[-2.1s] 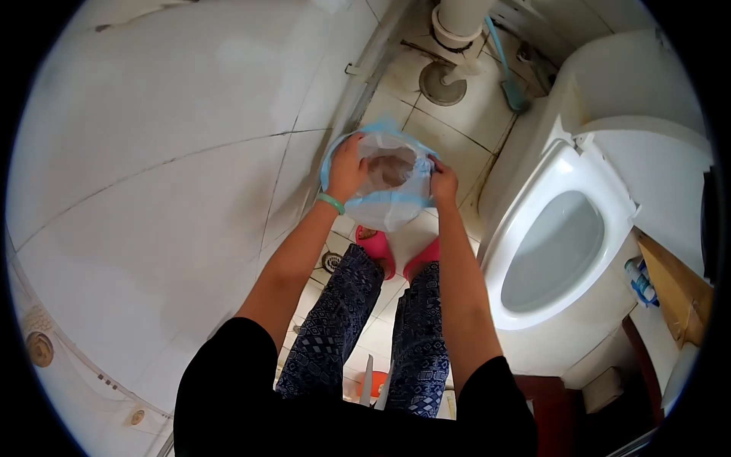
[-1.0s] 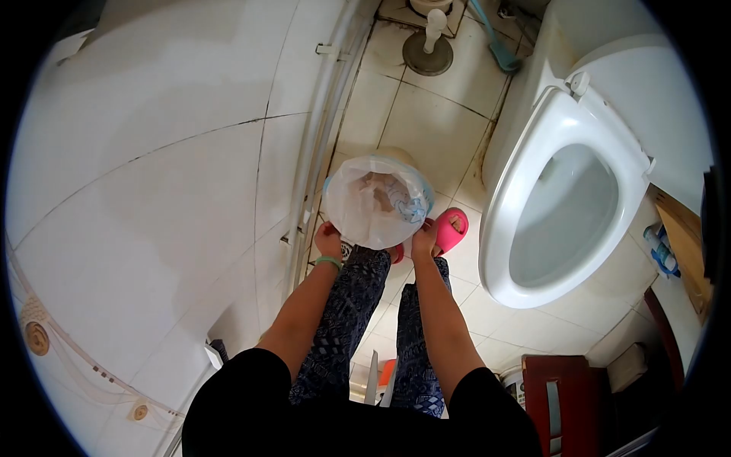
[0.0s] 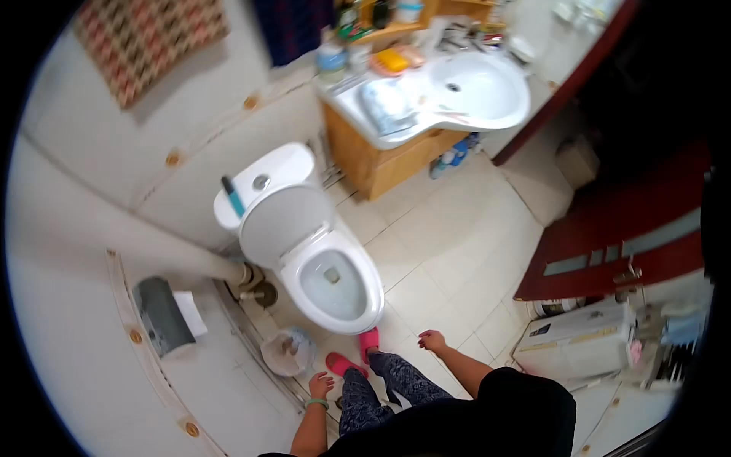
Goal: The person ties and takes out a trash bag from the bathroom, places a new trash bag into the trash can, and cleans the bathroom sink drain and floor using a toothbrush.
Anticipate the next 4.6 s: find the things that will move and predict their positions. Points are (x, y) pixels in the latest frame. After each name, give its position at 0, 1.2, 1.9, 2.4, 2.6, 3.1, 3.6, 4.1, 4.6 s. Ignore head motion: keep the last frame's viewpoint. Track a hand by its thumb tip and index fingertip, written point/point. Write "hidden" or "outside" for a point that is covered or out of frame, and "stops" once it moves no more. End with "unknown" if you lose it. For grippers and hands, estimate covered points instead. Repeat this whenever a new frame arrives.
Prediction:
white toothbrush: (448, 109) (435, 117) (463, 77) (465, 76) (461, 70) (452, 71) (455, 76) (450, 84) (445, 87)
chrome faucet lever: (457, 31) (457, 31) (443, 48) (443, 44) (443, 51) (435, 54) stops
left hand: (325, 375)/(325, 371) (433, 110)/(434, 109) (448, 44)/(444, 42) (459, 39)/(457, 35) (460, 43)/(460, 38) (464, 73)/(461, 69) (468, 82)/(465, 79) (471, 84)/(468, 81) (474, 87)/(471, 86)
right hand: (421, 338)/(418, 338) (449, 114)/(449, 114) (475, 69)/(475, 74) (478, 69)/(476, 72) (476, 69)/(471, 67) (469, 72)/(462, 65) (475, 79)/(467, 71) (464, 83)/(458, 80) (459, 88)/(454, 84)

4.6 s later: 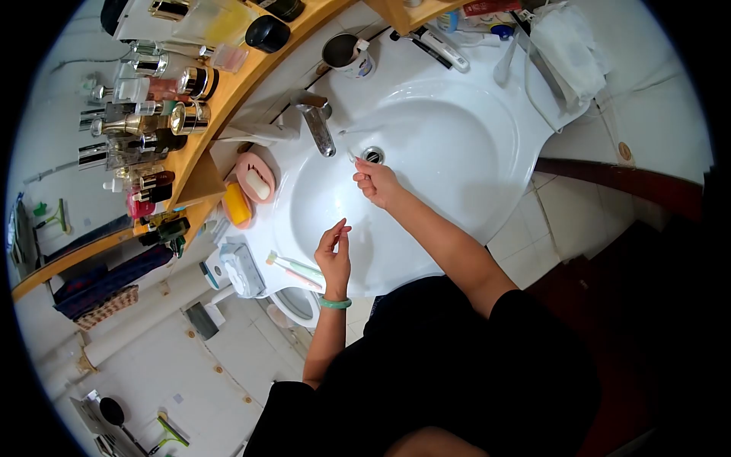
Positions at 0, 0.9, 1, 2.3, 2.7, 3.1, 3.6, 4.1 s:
white toothbrush: (353, 154) (363, 170) (363, 173) (348, 124) (340, 123) (353, 135) (351, 139) (351, 127)
chrome faucet lever: (315, 102) (306, 91) (306, 87) (310, 97) stops
left hand: (343, 231)/(344, 221) (310, 95)/(308, 88) (309, 98)/(307, 88) (334, 243)/(335, 225) (333, 240)/(330, 225) (333, 253)/(326, 240) (325, 262)/(318, 250) (324, 260)/(318, 248)
right hand: (366, 170)/(363, 154) (378, 177)/(368, 182) (379, 178)/(369, 183) (364, 154)/(356, 132) (372, 140)/(342, 129) (368, 144)/(346, 134) (364, 140)/(341, 131) (372, 138)/(347, 129)

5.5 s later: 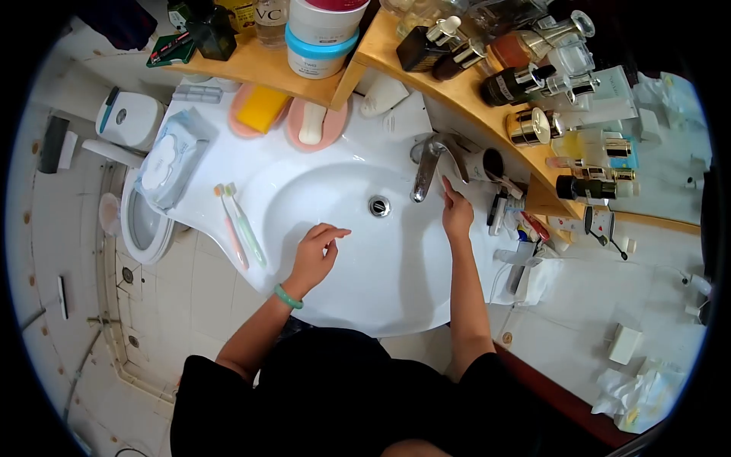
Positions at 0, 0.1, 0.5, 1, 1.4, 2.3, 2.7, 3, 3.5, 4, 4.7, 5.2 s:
white toothbrush: (442, 173) (441, 164) (427, 207) (444, 165) (447, 169) (391, 229) (394, 153) (389, 170) (400, 232) (419, 235) (440, 210) (446, 177)
white squeeze tube: (408, 117) (408, 117) (409, 118) (388, 114) (381, 111) stops
left hand: (331, 243)/(347, 232) (342, 232)/(358, 220) (416, 148)/(389, 112) (384, 139)/(378, 114) (379, 135)/(373, 112) (369, 163)/(356, 145) (339, 226)/(338, 212) (329, 232)/(327, 220) (432, 190)/(438, 166) (455, 161)/(451, 156) (456, 178)/(462, 172) (461, 185)/(466, 174)
right hand: (448, 188)/(443, 170) (448, 189)/(443, 171) (427, 231)/(430, 211) (443, 197)/(446, 174) (448, 183)/(446, 164) (392, 237)/(392, 227) (382, 152)/(387, 149) (374, 176)/(379, 174) (399, 248)/(391, 242) (426, 248)/(412, 243) (440, 236)/(443, 223) (439, 202)/(445, 187)

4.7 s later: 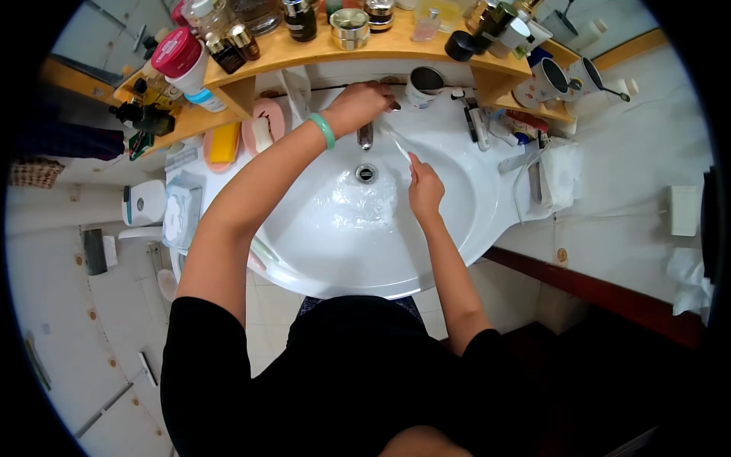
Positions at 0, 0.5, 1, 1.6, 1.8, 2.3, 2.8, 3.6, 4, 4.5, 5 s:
white toothbrush: (401, 146) (392, 115) (393, 132) (380, 178) (382, 179) (343, 108) (341, 143) (369, 178) (378, 175) (376, 155) (364, 153)
chrome faucet lever: (386, 101) (386, 102) (387, 105) (378, 87) (384, 96) (386, 92) (382, 90) (398, 89) (391, 90) stops
left hand: (385, 110)/(390, 101) (393, 113)/(393, 101) (401, 112)/(396, 101) (394, 96)/(389, 88) (393, 113)/(390, 107) (398, 119)/(398, 114) (395, 122)/(397, 116) (399, 95)/(394, 90) (391, 104)/(384, 100) (284, 220)/(287, 211) (300, 248)/(304, 236)
right hand: (414, 170)/(410, 157) (400, 141)/(398, 125) (398, 165)/(396, 144) (397, 192)/(386, 185) (390, 204)/(392, 191) (334, 136)/(346, 112) (319, 187)/(341, 154) (380, 187)/(371, 177) (382, 190)/(380, 177) (379, 181)/(378, 160) (367, 173)/(358, 165)

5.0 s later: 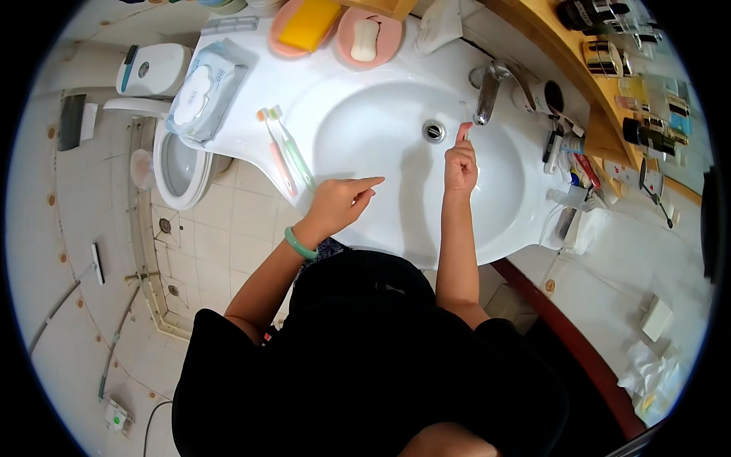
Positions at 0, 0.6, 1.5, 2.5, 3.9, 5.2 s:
white toothbrush: (467, 120) (462, 158) (474, 161) (453, 145) (446, 131) (438, 130)
left hand: (368, 193)/(378, 180) (530, 115)/(529, 101) (526, 118)/(519, 107) (369, 202)/(377, 184) (379, 198)/(389, 178) (364, 193)/(371, 171)
right hand: (460, 141)/(453, 127) (470, 174)/(457, 170) (476, 175)/(472, 167) (464, 159)/(462, 151) (461, 138)/(460, 138) (446, 126)/(448, 126)

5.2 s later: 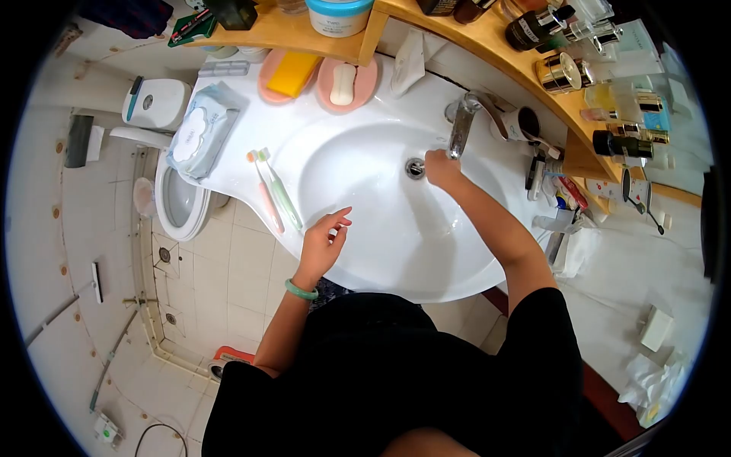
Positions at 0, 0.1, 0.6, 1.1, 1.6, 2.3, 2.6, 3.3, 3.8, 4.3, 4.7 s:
white toothbrush: (421, 166) (424, 166) (426, 168) (426, 168) (426, 169) (435, 176) (445, 173) (448, 192) (441, 193) (440, 195) (454, 185)
left hand: (344, 230)/(351, 209) (344, 231)/(350, 211) (342, 236)/(349, 217) (338, 238)/(346, 218) (333, 237)/(343, 218) (336, 254)/(345, 233) (346, 289)/(349, 271) (500, 141)/(494, 128) (511, 134)/(497, 119) (512, 134)/(506, 114) (514, 133)/(507, 112)
right hand: (429, 162)/(431, 161) (432, 159)/(437, 161) (437, 165)/(430, 170) (434, 166)/(429, 171) (434, 166)/(430, 170) (449, 176)/(450, 183) (454, 177)/(456, 179) (455, 197)/(444, 199) (447, 198)/(437, 200) (446, 203)/(436, 203) (462, 199)/(459, 191)

